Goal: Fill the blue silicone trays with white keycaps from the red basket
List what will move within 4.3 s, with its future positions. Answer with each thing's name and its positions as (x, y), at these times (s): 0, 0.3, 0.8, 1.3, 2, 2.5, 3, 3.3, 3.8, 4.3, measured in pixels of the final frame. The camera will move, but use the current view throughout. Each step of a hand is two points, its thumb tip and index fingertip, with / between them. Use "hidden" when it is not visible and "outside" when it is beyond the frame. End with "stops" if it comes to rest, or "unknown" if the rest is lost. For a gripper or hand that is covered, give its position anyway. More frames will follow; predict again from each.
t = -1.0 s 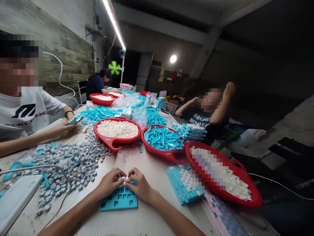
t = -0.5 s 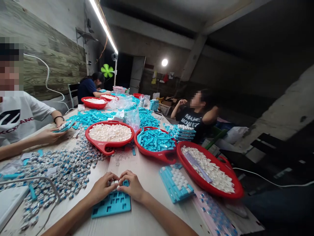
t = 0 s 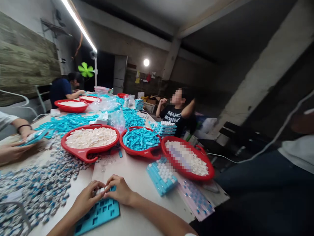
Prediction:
blue keycap tray: (98, 212) (99, 212) (99, 212) (97, 213) (96, 214) (97, 213) (100, 206) (100, 206) (99, 209) (101, 204)
right hand: (101, 198)/(102, 193) (100, 199)/(102, 194) (100, 198)/(102, 194) (104, 196)/(106, 197) (105, 197)/(104, 198) (103, 196)/(104, 194) (107, 188)/(103, 189) (106, 190)/(103, 190) (104, 191)/(103, 188) (106, 191)/(100, 184)

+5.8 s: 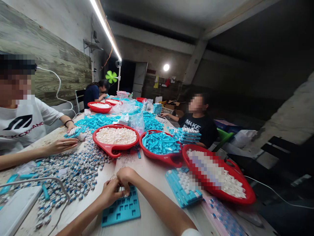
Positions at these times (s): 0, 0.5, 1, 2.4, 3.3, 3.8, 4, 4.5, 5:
blue keycap tray: (121, 207) (121, 207) (119, 198) (116, 200) (116, 200) (116, 201) (116, 202) (118, 199) (118, 197)
left hand: (125, 191)/(124, 186) (127, 190)/(126, 184) (123, 181)/(124, 178) (122, 181)/(121, 179) (121, 181)/(121, 179) (121, 182)/(120, 181) (120, 183)/(120, 180) (122, 180)/(122, 179) (123, 180)/(123, 178)
right hand: (125, 195)/(125, 187) (130, 199)/(128, 187) (123, 187)/(123, 183) (122, 186)/(120, 183) (122, 186)/(121, 184) (121, 188)/(121, 184) (121, 188)/(121, 184) (122, 186)/(121, 182) (124, 185)/(123, 181)

